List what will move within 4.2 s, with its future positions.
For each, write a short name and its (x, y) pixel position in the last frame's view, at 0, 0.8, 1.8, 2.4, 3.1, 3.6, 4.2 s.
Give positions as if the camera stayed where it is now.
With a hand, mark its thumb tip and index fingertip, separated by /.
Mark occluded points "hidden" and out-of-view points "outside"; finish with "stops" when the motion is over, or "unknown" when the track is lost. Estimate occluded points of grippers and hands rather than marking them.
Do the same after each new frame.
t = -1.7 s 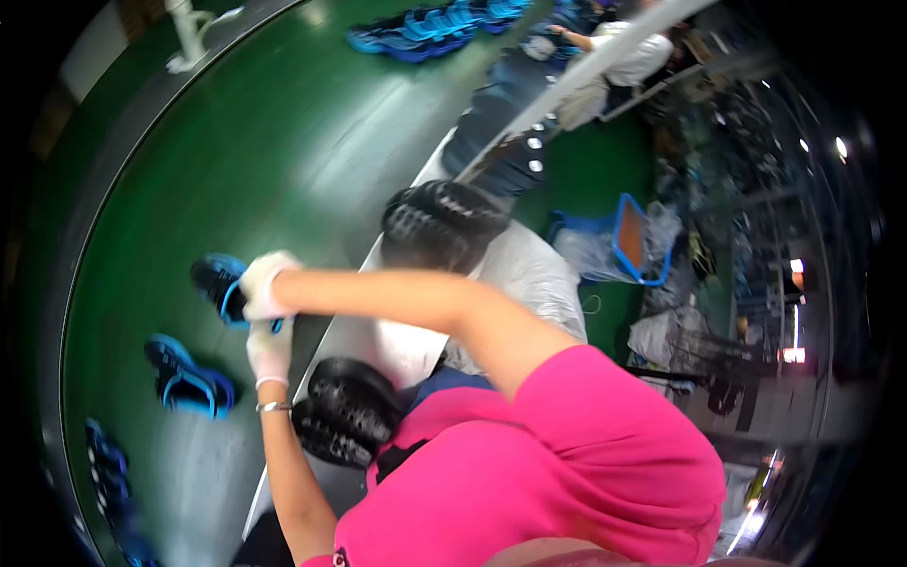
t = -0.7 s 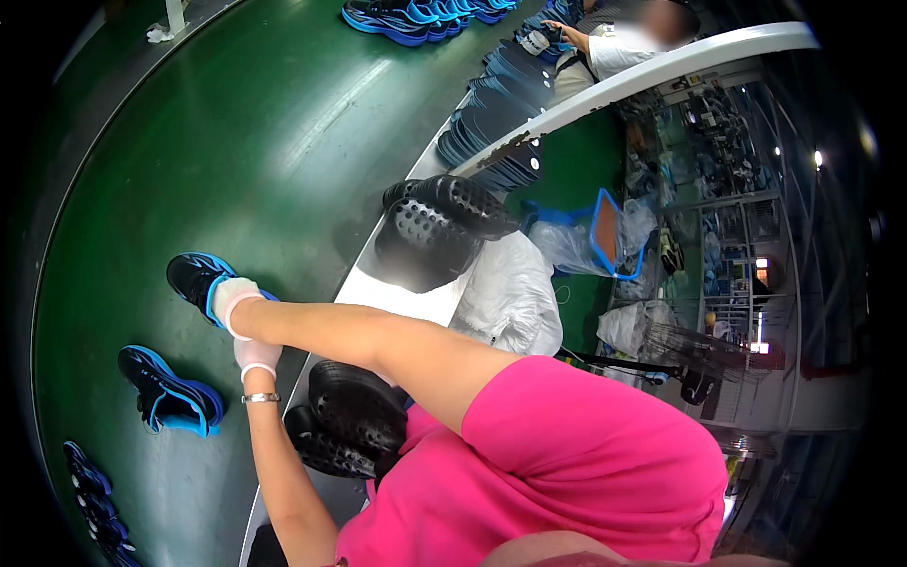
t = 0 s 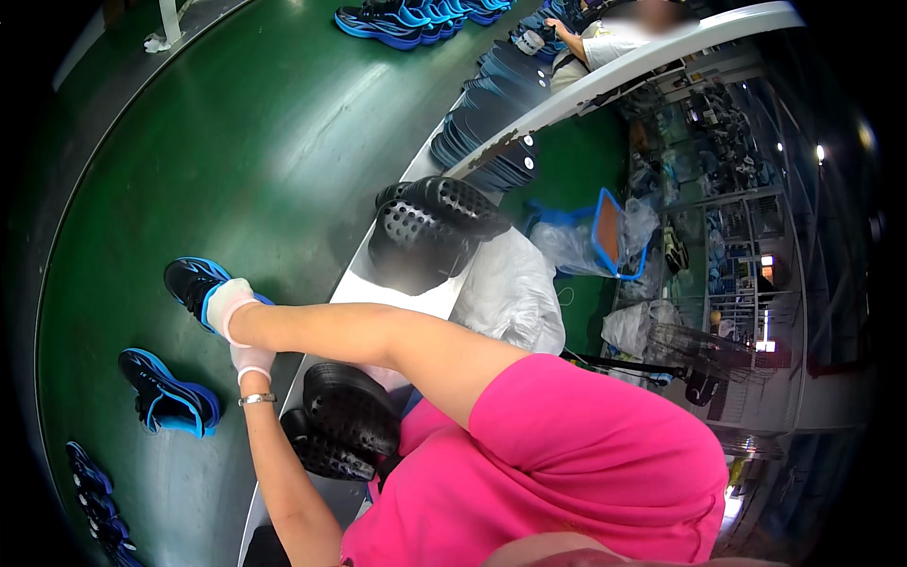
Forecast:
black and blue sneaker: (204, 293) (214, 281) (186, 364) (147, 505) (165, 521) stops
black and blue sneaker: (169, 394) (169, 394) (167, 415) (136, 533) (180, 555) stops
left hand: (269, 328)/(254, 312) (281, 305)/(279, 308) (222, 390)/(212, 393) (152, 512)/(150, 518) (159, 458)/(146, 453) (357, 431)/(319, 415) (377, 426)/(334, 409)
right hand: (209, 314)/(217, 313) (220, 292)/(236, 286) (373, 339)/(368, 335) (364, 348)/(362, 340) (340, 368)/(327, 344) (344, 387)/(321, 350) (333, 376)/(309, 352)

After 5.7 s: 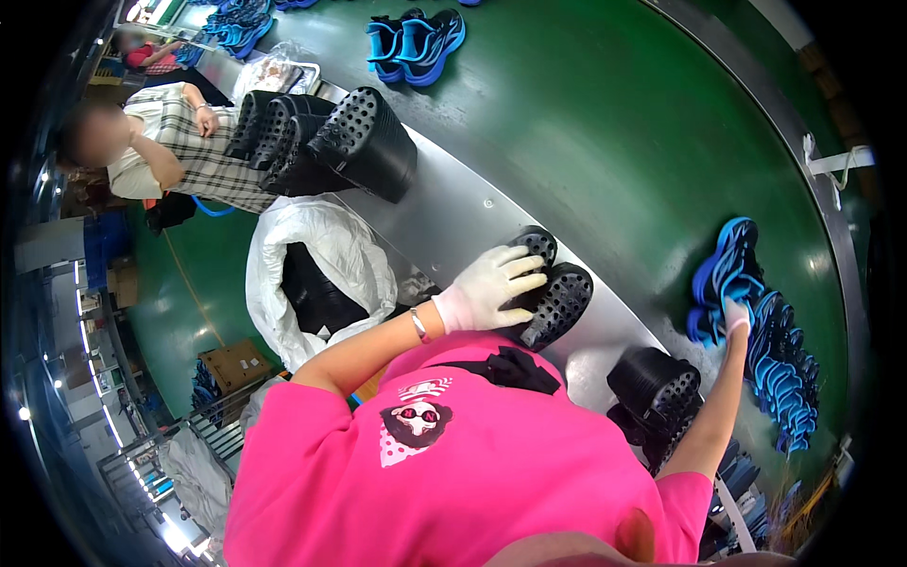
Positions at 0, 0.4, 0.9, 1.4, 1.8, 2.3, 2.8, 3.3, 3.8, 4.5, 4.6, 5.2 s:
black and blue sneaker: (723, 269) (619, 163) (590, 155) (591, 152) (586, 150) (586, 150) (586, 150) (582, 139) (584, 145) (588, 150) (586, 148) (594, 152)
black and blue sneaker: (737, 305) (642, 204) (621, 183) (626, 188) stops
black perforated shoe insert: (527, 258) (527, 258) (518, 262) (504, 270) (539, 210) (503, 224) (546, 219) (596, 199) hidden hidden hidden hidden
left hand: (524, 318)/(543, 283) (507, 320)/(530, 289) (502, 320)/(521, 295) (492, 317)/(508, 276) (528, 267)/(533, 201) (502, 180)/(522, 180) (562, 155)/(567, 162) (591, 156)/(590, 127) (592, 138)/(598, 128) (584, 221)/(579, 215) stops
right hand: (723, 294)/(721, 298) (635, 202)/(639, 213) (611, 183)/(624, 202) (609, 190)/(621, 194) (564, 215)/(548, 211) (530, 262)/(542, 252) (538, 237)/(563, 231) (608, 221)/(607, 235) (587, 161)/(601, 169) (601, 167)/(604, 175) (600, 164)/(606, 171) (605, 165)/(613, 176)

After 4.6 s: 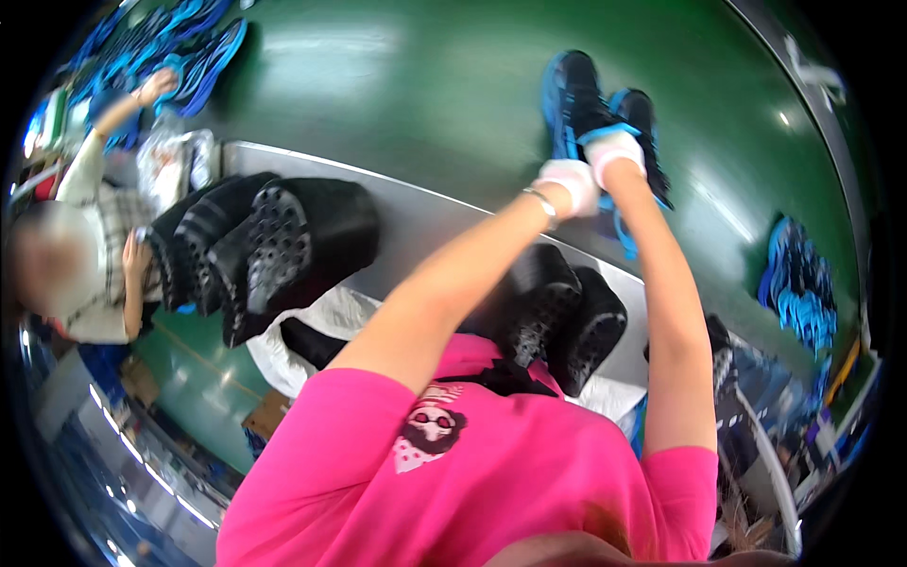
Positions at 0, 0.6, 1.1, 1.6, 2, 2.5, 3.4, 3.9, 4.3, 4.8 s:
black and blue sneaker: (574, 113) (589, 121) (506, 98) (502, 106) stops
black and blue sneaker: (638, 149) (638, 149) (637, 165) (587, 165) stops
black perforated shoe insert: (597, 344) (597, 344) (597, 344) (597, 344) (592, 341) (594, 325) (554, 323) (524, 265) (536, 243) (577, 216)
left hand: (594, 207)/(586, 197) (591, 206)/(587, 201) (481, 171)/(483, 149) (516, 308)/(520, 280) (532, 315)/(533, 290) (536, 305)/(535, 275) (563, 336)/(580, 329) (529, 285)/(531, 253) (538, 269)/(538, 226) (581, 229)/(580, 222)
right hand: (594, 128)/(599, 130) (604, 135)/(612, 141) (618, 222)/(633, 213) (589, 235)/(592, 207) (571, 378)/(598, 344) (574, 372)/(595, 342) (564, 380)/(583, 331) (527, 327)/(558, 281) (541, 288)/(562, 267) (592, 250)/(604, 244)

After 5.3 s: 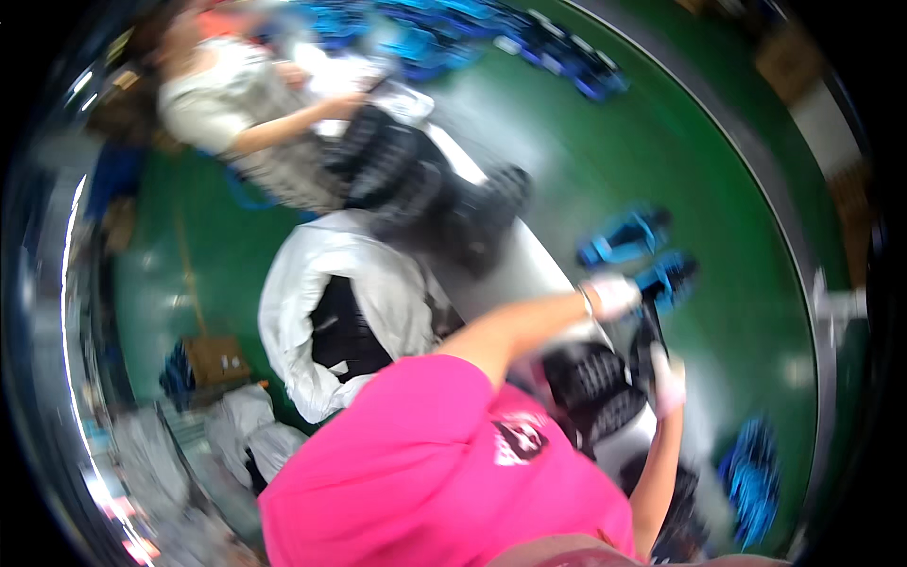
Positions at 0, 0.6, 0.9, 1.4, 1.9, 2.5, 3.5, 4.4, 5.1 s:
black and blue sneaker: (624, 238) (624, 238) (624, 238) (624, 238) (624, 238) (624, 238) (624, 238) (622, 231) (621, 219)
black and blue sneaker: (660, 282) (646, 284) (639, 286) (644, 294) (649, 280) (647, 278) (650, 279) (629, 270) (628, 262)
black perforated shoe insert: (648, 344) (650, 328) (657, 315) (652, 307) hidden hidden hidden hidden hidden
left hand: (627, 307)/(627, 306) (643, 279)/(660, 272) (637, 269)/(651, 267) (655, 279)/(660, 276) (627, 341)/(630, 327) (618, 332)/(616, 328) (615, 337)/(617, 334) (595, 282)/(592, 282) (610, 255)/(610, 252)
right hand: (657, 345)/(647, 351) (667, 324)/(655, 341) (668, 309)/(664, 329) (650, 301)/(663, 310) (639, 291)/(649, 296) (643, 289)/(642, 295) (645, 283)/(654, 294) (663, 364)/(657, 368) (659, 386)/(651, 388)

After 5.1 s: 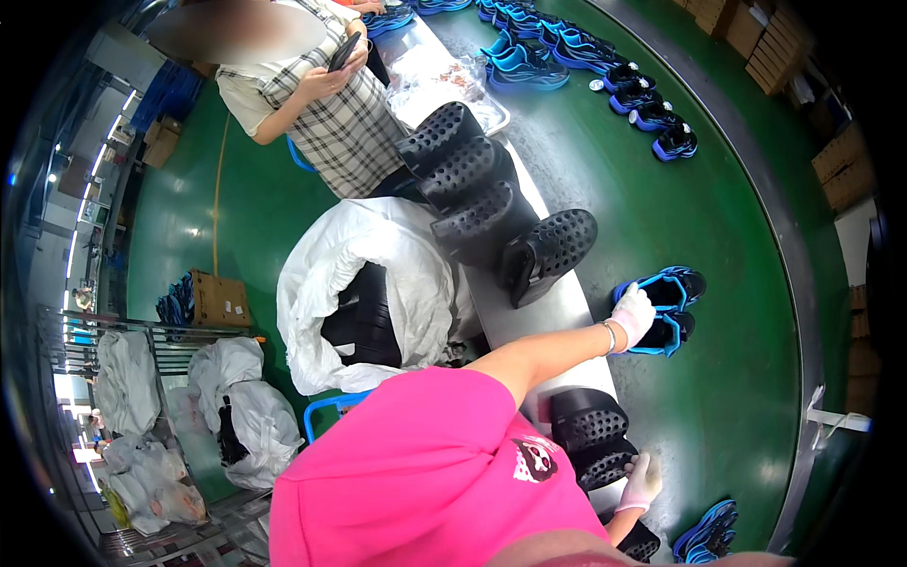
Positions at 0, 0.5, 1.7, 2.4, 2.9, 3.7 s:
black and blue sneaker: (662, 291) (643, 272) (556, 105) stops
black and blue sneaker: (655, 332) (647, 328) (573, 129) stops
left hand: (640, 320)/(641, 317) (630, 323)/(624, 302) (635, 150)/(636, 137) (569, 394)/(580, 383) (560, 414)/(568, 401) (562, 425)/(569, 413)
right hand: (646, 454)/(638, 454) (644, 468)/(643, 464) (655, 459)/(654, 452) outside outside unknown

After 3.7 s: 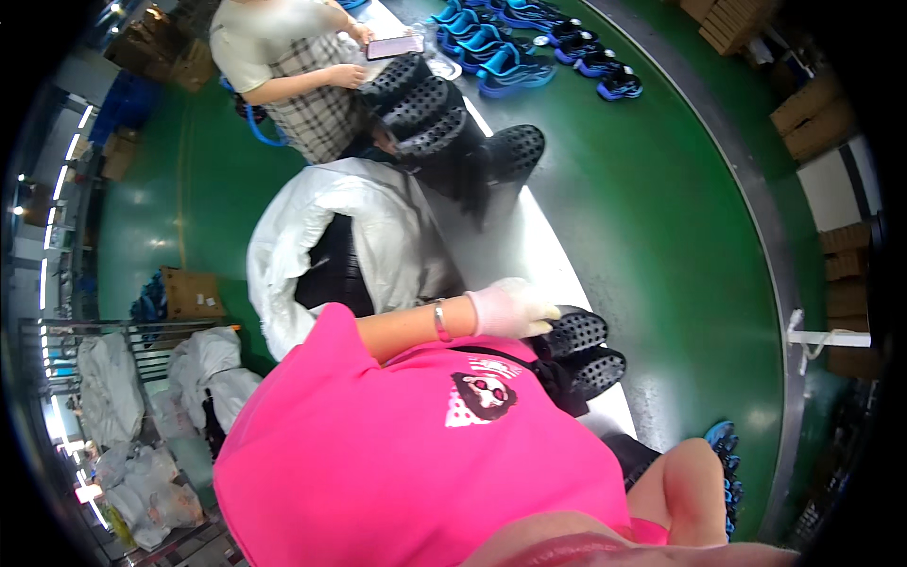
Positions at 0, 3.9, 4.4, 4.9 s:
left hand: (544, 329)/(548, 319) (704, 247)/(851, 366) (592, 234)/(681, 286) (369, 146)/(367, 55)

